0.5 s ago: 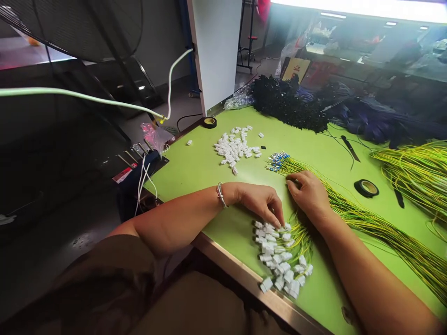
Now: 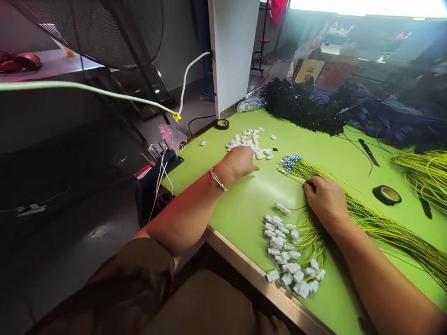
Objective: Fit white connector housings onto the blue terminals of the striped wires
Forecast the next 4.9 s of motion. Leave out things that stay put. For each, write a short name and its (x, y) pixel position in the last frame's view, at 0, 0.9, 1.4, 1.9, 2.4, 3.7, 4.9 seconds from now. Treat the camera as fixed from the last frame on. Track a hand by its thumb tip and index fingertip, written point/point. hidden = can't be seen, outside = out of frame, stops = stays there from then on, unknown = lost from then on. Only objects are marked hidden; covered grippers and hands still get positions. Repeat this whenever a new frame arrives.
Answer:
white connector housing: hidden (274, 170) (274, 170) (278, 163) (277, 163) (286, 174) (287, 178)
yellow-green wire with blue terminal: hidden hidden (306, 183) (325, 178) (325, 175) (299, 184) (297, 184)
left hand: (254, 167)/(248, 164) (273, 172)/(274, 173) (273, 172)/(275, 173) (278, 165)/(278, 162) (280, 164)/(278, 162) (286, 173)/(290, 171) (293, 175)/(290, 178)
right hand: (306, 184)/(304, 186) (309, 184)/(310, 188) (305, 183)/(304, 183) (321, 180)/(319, 186) (328, 177)/(327, 183) (302, 183)/(301, 189) (300, 186)/(299, 190)

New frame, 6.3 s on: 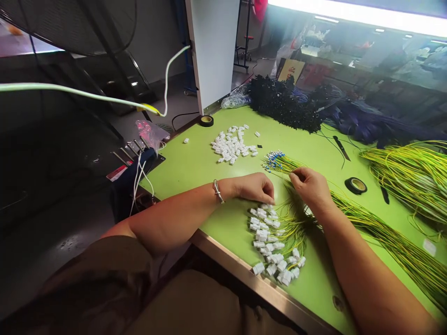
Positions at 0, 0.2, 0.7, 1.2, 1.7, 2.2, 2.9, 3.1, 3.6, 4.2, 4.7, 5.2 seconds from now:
white connector housing: (272, 204) (276, 213) hidden hidden hidden hidden hidden hidden hidden hidden hidden hidden
white connector housing: hidden hidden hidden (265, 171) (268, 174) (271, 176) (272, 183) (271, 182) (271, 184) hidden hidden hidden
yellow-green wire with blue terminal: hidden hidden (278, 177) (275, 180) (277, 180) (280, 180) (277, 185) (275, 185) (274, 185) hidden hidden hidden
left hand: (274, 204)/(271, 205) (278, 208)/(269, 210) (238, 162)/(240, 161) (267, 170)/(265, 171) (274, 170)/(269, 173) (274, 175)/(273, 174) (276, 181)/(273, 183) (273, 180)/(273, 182) (274, 182)/(272, 184) (264, 182)/(258, 188) (238, 157)/(240, 156) (257, 160)/(259, 160)
right hand: (288, 174)/(289, 177) (281, 177)/(283, 179) (279, 181)/(275, 179) (277, 184)/(274, 184) (279, 183)/(276, 184) (282, 182)/(280, 185) (279, 186)/(277, 191) (276, 187)/(275, 193) (276, 187)/(275, 192) (285, 179)/(286, 183) (278, 183)/(275, 183) (282, 182)/(279, 184)

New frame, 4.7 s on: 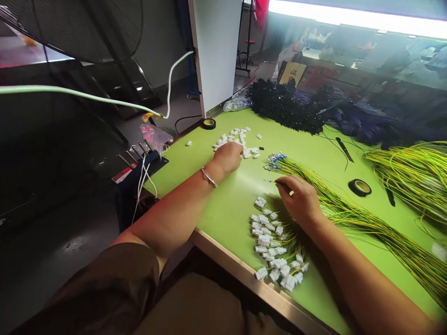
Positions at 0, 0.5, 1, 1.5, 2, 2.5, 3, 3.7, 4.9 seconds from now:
white connector housing: hidden (260, 156) (268, 173) (271, 177) (268, 177) (273, 182) (273, 178) (274, 183) (267, 204)
left hand: (239, 159)/(241, 158) (258, 162)/(260, 161) (270, 173)/(270, 169) (275, 179)/(275, 173) (271, 180)/(273, 174) (277, 177)/(278, 178) (278, 177)/(275, 178) (280, 181)/(275, 183) (266, 184)/(261, 190)
right hand: (279, 184)/(276, 185) (283, 183)/(280, 186) (284, 181)/(283, 187) (282, 184)/(282, 190) (282, 184)/(282, 189) (279, 188)/(278, 191) (283, 186)/(281, 190) (281, 188)/(279, 191) (289, 182)/(290, 180)

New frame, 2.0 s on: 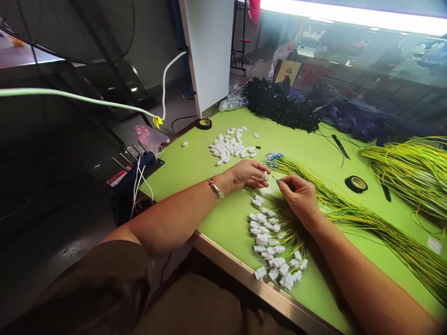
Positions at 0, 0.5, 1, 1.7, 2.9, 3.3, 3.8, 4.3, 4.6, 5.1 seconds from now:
white connector housing: (265, 176) (271, 181) (270, 177) (272, 182) (265, 203) stops
white connector housing: hidden hidden hidden hidden hidden hidden hidden (254, 162) (262, 165) (267, 174)
yellow-green wire with blue terminal: hidden hidden hidden hidden hidden hidden hidden (270, 181) (278, 176) (277, 180)
left hand: (268, 179)/(270, 173) (274, 176)/(275, 177) (275, 176)/(272, 177) (277, 180)/(273, 182) (263, 184)/(258, 189) (230, 149)/(227, 152) (227, 160)/(232, 159) (254, 164)/(255, 164) (263, 166)/(264, 164) (269, 170)/(265, 173)
right hand: (279, 183)/(279, 188) (276, 187)/(276, 190) (280, 185)/(278, 189) (278, 187)/(276, 190) (286, 180)/(287, 178) (286, 181)/(286, 184) (272, 182)/(269, 180) (270, 181)/(270, 181) (278, 177)/(276, 178) (279, 182)/(276, 184)

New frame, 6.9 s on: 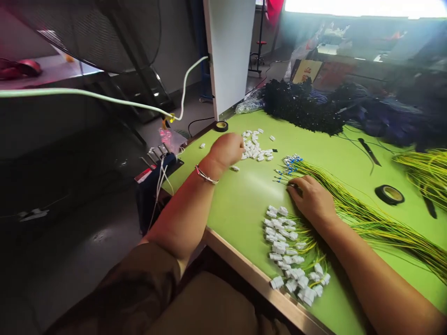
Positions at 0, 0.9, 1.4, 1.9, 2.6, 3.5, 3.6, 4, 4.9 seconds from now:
white connector housing: hidden (278, 176) (285, 182) (290, 186) (288, 189) hidden hidden hidden hidden
white connector housing: hidden hidden hidden hidden hidden hidden hidden (269, 162) (289, 180)
left hand: (246, 157)/(247, 158) (283, 176)/(284, 177) (292, 181)/(289, 183) (296, 186)/(292, 186) (295, 188)/(291, 189) (263, 158)/(265, 161) (263, 162)/(262, 166) (267, 166)/(271, 167) (294, 181)/(290, 182)
right hand: (289, 187)/(289, 185) (296, 189)/(293, 192) (297, 191)/(294, 195) (294, 189)/(293, 195) (292, 190)/(293, 198) (295, 185)/(295, 185) (290, 187)/(288, 184) (291, 186)/(289, 189) (297, 188)/(294, 190)

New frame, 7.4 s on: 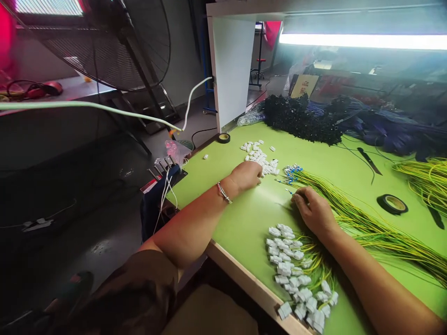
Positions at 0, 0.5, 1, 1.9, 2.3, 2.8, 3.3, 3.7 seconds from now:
white connector housing: hidden (277, 190) (285, 190) (288, 192) (288, 191) (288, 191) (289, 195) (289, 199)
left hand: (258, 180)/(260, 179) (282, 188)/(283, 184) (289, 192)/(292, 186) (292, 193)/(292, 191) (294, 192)/(292, 190) (295, 194)/(292, 192) (296, 194)/(292, 193) (293, 200)/(292, 199)

